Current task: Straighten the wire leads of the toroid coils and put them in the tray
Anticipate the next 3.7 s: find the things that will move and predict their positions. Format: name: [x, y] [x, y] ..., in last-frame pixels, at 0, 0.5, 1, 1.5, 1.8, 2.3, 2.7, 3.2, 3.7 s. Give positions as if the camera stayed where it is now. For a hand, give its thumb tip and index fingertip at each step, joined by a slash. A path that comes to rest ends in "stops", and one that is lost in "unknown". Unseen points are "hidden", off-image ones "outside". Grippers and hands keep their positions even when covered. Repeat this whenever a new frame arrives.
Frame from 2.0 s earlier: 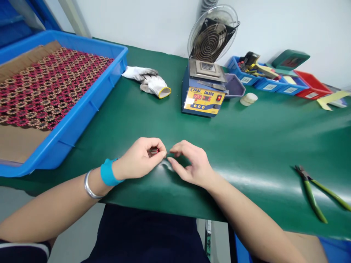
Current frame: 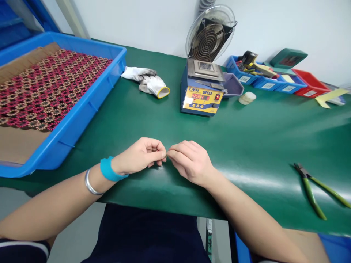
red wire-wound toroid coil: [157, 153] [157, 152] [157, 145] [155, 138] [157, 139] [160, 144] [162, 144] [159, 136] [167, 141]
left hand: [167, 154]/[162, 160] [168, 153]/[164, 158] [162, 144]/[169, 140] [164, 141]/[167, 129] [163, 141]/[168, 124] [167, 148]/[167, 122] [169, 152]/[165, 121] [170, 141]/[163, 121] [175, 141]/[177, 137]
right hand: [170, 156]/[168, 158] [169, 153]/[170, 160] [167, 151]/[168, 147] [177, 142]/[179, 144] [173, 142]/[175, 150] [176, 140]/[178, 149] [178, 137]/[178, 147] [178, 138]/[180, 142] [166, 145]/[166, 141]

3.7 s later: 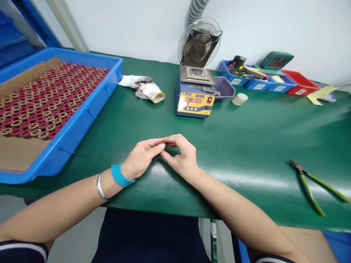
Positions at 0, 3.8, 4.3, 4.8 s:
right hand: [162, 148]/[161, 144] [132, 173]/[123, 175] [133, 168]/[130, 169] [134, 168]/[132, 169]

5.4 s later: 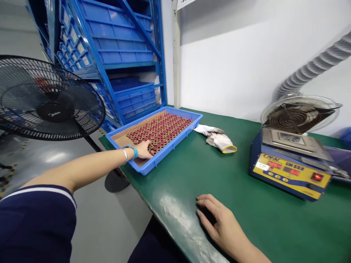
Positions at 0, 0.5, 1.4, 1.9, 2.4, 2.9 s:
bunch of four toroid coils: [150, 150] [150, 148] [147, 149] [198, 179] [198, 186] [198, 186]
left hand: [154, 160]/[151, 145] [151, 159]/[152, 148] [152, 155]/[151, 150] [195, 190]/[200, 177] [146, 160]/[146, 148] [155, 160]/[155, 146]
right hand: [201, 208]/[197, 208] [201, 208]/[196, 208] [201, 209]/[197, 209] [214, 195]/[213, 190] [215, 190]/[214, 187] [212, 191]/[211, 188]

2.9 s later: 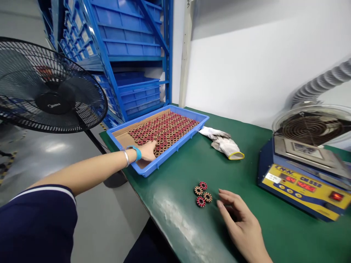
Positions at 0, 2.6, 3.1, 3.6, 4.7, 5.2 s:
handful of red and tan toroid coils: [155, 149] hidden hidden hidden [202, 188] [202, 188]
red wire-wound toroid coil: hidden hidden hidden hidden [194, 196] [217, 216]

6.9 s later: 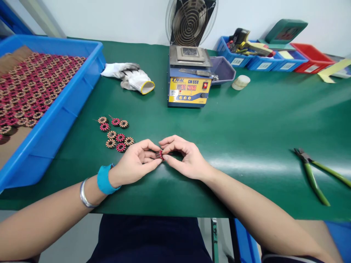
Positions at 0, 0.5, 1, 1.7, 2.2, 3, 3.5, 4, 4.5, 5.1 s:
left hand: [164, 163]/[160, 153] [165, 163]/[160, 154] [163, 159]/[156, 151] [162, 160]/[159, 153] [159, 158]/[161, 157] [161, 158]/[161, 146] [161, 160]/[162, 150] [161, 161]/[161, 154] [160, 162]/[161, 157] [159, 161]/[163, 152]
right hand: [163, 156]/[163, 158] [163, 156]/[162, 158] [164, 164]/[164, 167] [165, 151]/[168, 157] [163, 158]/[163, 158] [163, 157]/[163, 155] [165, 151]/[168, 154] [164, 158]/[165, 158] [164, 155]/[166, 159] [167, 152]/[168, 153]

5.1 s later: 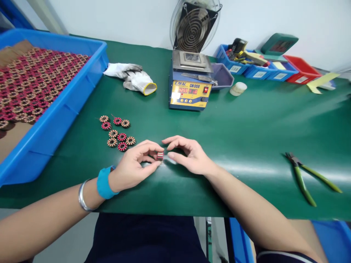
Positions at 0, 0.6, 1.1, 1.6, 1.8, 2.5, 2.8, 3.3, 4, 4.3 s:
right hand: [169, 152]/[170, 153] [170, 153]/[172, 152] [172, 148]/[173, 149] [165, 153]/[166, 156] [164, 153]/[166, 156] [167, 155]/[165, 158] [168, 151]/[168, 155] [165, 164]/[164, 168] [163, 155]/[168, 162] [163, 154]/[167, 161]

